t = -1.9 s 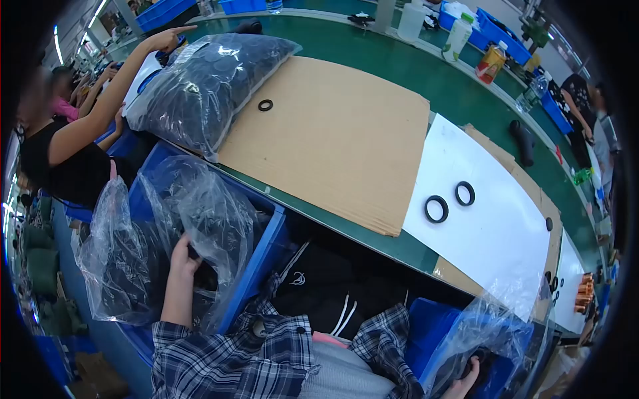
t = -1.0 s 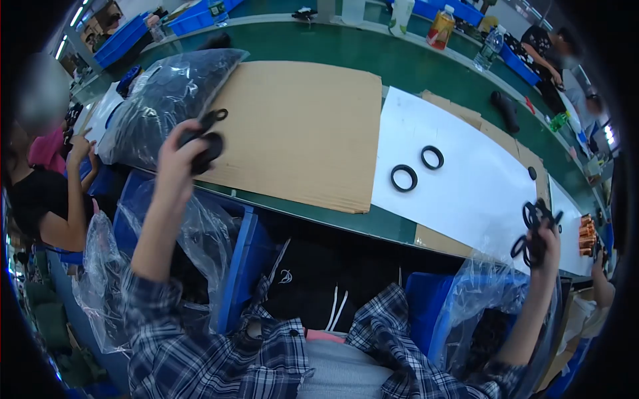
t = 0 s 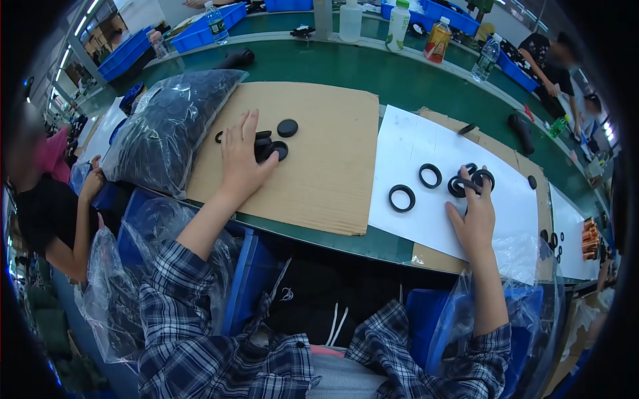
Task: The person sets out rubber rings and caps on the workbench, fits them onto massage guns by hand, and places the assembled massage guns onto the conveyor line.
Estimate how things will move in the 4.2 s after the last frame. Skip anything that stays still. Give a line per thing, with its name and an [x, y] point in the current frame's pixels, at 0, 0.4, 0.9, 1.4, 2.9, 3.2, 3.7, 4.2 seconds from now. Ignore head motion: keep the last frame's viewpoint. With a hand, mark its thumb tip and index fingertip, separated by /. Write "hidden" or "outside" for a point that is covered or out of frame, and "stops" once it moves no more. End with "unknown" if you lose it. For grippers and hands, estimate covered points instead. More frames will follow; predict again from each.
handful of black rubber rings: [471, 182] [468, 193] stops
black massage gun: [238, 60] [238, 60] [238, 60] [278, 52] [354, 89] [350, 94] [353, 95] [360, 98]
black rubber ring: [466, 129] [466, 129] [470, 132] [457, 146] [475, 166] stops
black rubber ring: hidden [472, 155] hidden hidden [385, 98] [386, 102] [387, 105] [390, 111]
left hand: [272, 153]/[258, 110] [280, 159]/[275, 128] [280, 158]/[274, 130] [270, 75]/[260, 62] [364, 115]/[367, 124] [368, 124]/[367, 128] [370, 125]/[369, 132] [371, 125]/[373, 131]
right hand: [454, 205]/[466, 169] [461, 221]/[465, 204] [472, 138]/[480, 129] [457, 159]/[458, 141] [381, 118]/[386, 86] [385, 116]/[384, 95] [378, 115]/[383, 102] [388, 111]/[386, 123]

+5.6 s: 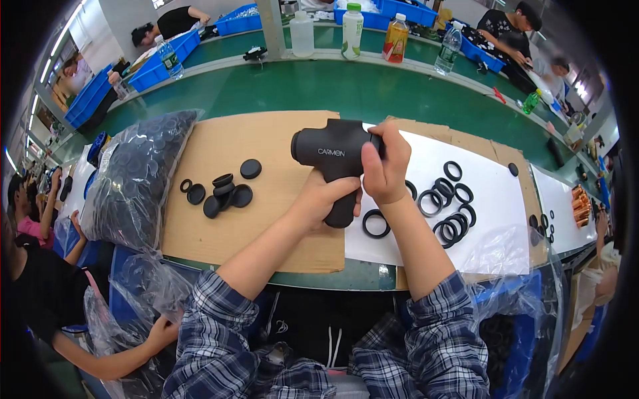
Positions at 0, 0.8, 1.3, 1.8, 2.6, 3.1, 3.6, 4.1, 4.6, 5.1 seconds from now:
black massage gun: [336, 158] [327, 170] [236, 141] [215, 141] [240, 135] [242, 135] [240, 135] [250, 135] stops
black round cap: [251, 169] [251, 169] [271, 175] [291, 181] [298, 144] [299, 144] [300, 149] [309, 157] [303, 155] [304, 155]
black rubber ring: [377, 147] [359, 161] hidden hidden hidden hidden hidden hidden hidden hidden
left hand: [359, 184]/[360, 174] [321, 174]/[316, 159] [259, 125]/[244, 116] [231, 125]/[239, 126] [253, 124]/[261, 124] [257, 125]/[265, 120] [261, 126]/[268, 121] [266, 128]/[279, 123] stops
right hand: [361, 147]/[371, 137] [352, 131]/[346, 146] [223, 175]/[232, 154] [286, 195]/[290, 170] [286, 159]/[296, 136] [288, 159]/[297, 137] [296, 146]/[297, 148] [309, 138]/[306, 168] [308, 138]/[320, 123] [308, 148]/[322, 130]

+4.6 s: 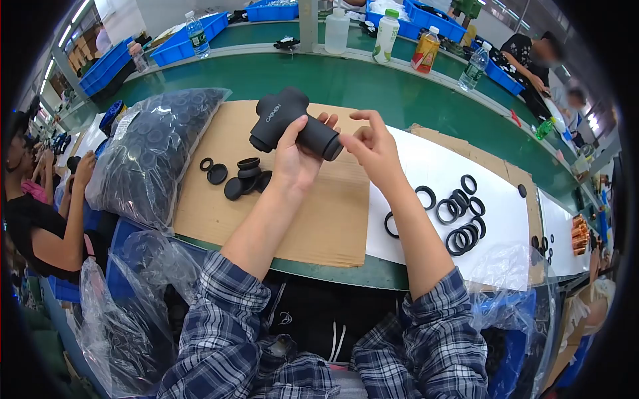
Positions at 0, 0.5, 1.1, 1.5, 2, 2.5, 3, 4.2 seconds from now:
black massage gun: [288, 121] [288, 124] [293, 124] [286, 128] [285, 128] [287, 127] [304, 127] [326, 102]
black round cap: [334, 149] [335, 150] [338, 154] [331, 159] [329, 160] [334, 159] [329, 171] hidden
left hand: [305, 116]/[313, 113] [306, 119]/[314, 116] [311, 119]/[321, 118] [310, 122]/[319, 120] [309, 122]/[320, 119] [313, 124]/[320, 121] [332, 138]/[335, 124] [346, 138]/[335, 111]
right hand: [347, 132]/[357, 120] [343, 142]/[357, 128] [345, 144]/[353, 123] [331, 159]/[330, 127] [326, 158]/[335, 153] [330, 166]/[333, 140] [325, 171]/[326, 147] [330, 142]/[339, 122]

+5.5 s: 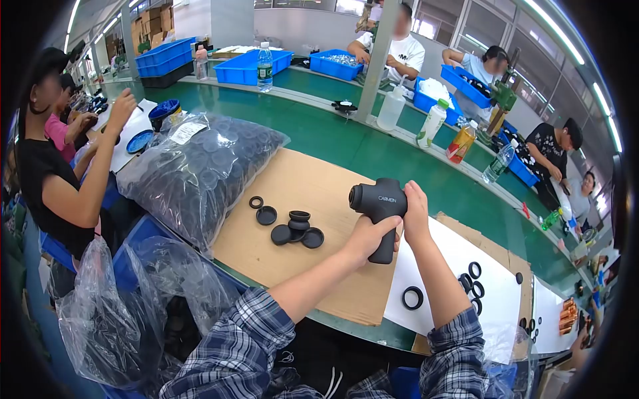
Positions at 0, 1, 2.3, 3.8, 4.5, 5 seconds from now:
black massage gun: [382, 206] [419, 185] [508, 307] stops
left hand: [399, 218]/[397, 221] [400, 217]/[398, 224] [391, 225]/[389, 227] [393, 232]/[391, 232] stops
right hand: [412, 183]/[407, 196] [444, 173]/[438, 184] [390, 247]/[388, 250] stops

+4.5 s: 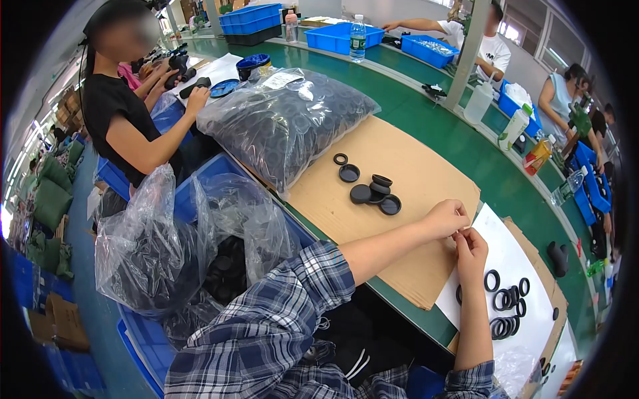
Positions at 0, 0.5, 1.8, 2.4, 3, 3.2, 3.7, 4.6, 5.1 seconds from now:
left hand: [465, 221]/[464, 221] [466, 223]/[464, 222] [464, 224]/[463, 223] [464, 224]/[463, 224] [465, 225]/[463, 225] [465, 224]/[463, 224] [477, 232]/[467, 230] [481, 246]/[483, 240] [487, 250]/[487, 246]
right hand: [458, 234]/[457, 239] [456, 234]/[455, 239] [457, 236]/[454, 237] [457, 236]/[454, 237] [457, 234]/[454, 237] [458, 233]/[454, 237] [473, 228]/[468, 239] [499, 231]/[469, 267] [502, 237]/[463, 285]

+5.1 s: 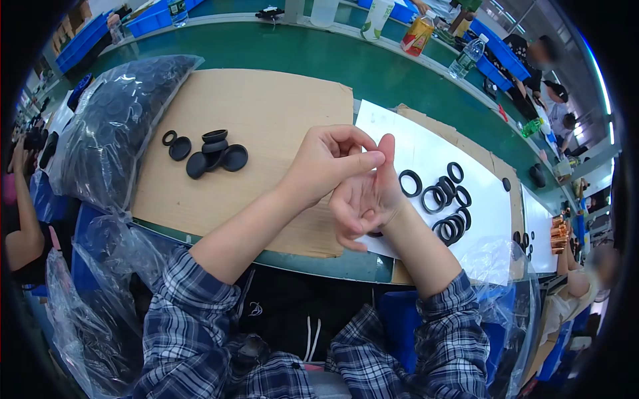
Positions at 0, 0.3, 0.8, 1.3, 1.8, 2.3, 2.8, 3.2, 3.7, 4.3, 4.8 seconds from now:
left hand: [374, 159]/[374, 154] [377, 163]/[376, 156] [377, 166]/[373, 159] [360, 154]/[353, 159] [235, 78]/[256, 103] [164, 68]/[178, 48] [194, 79]/[179, 41] [190, 77]/[178, 37] [200, 73]/[202, 42] [203, 75]/[196, 46] [200, 81]/[187, 46]
right hand: [393, 132]/[356, 224] [396, 137]/[362, 245] [393, 142]/[358, 236] [380, 131]/[349, 220] [212, 20]/[178, 68] [225, 5]/[208, 57] [207, 14]/[161, 67] [204, 7]/[157, 60] [214, 23]/[180, 67] [212, 18]/[183, 64] [205, 20]/[192, 72]

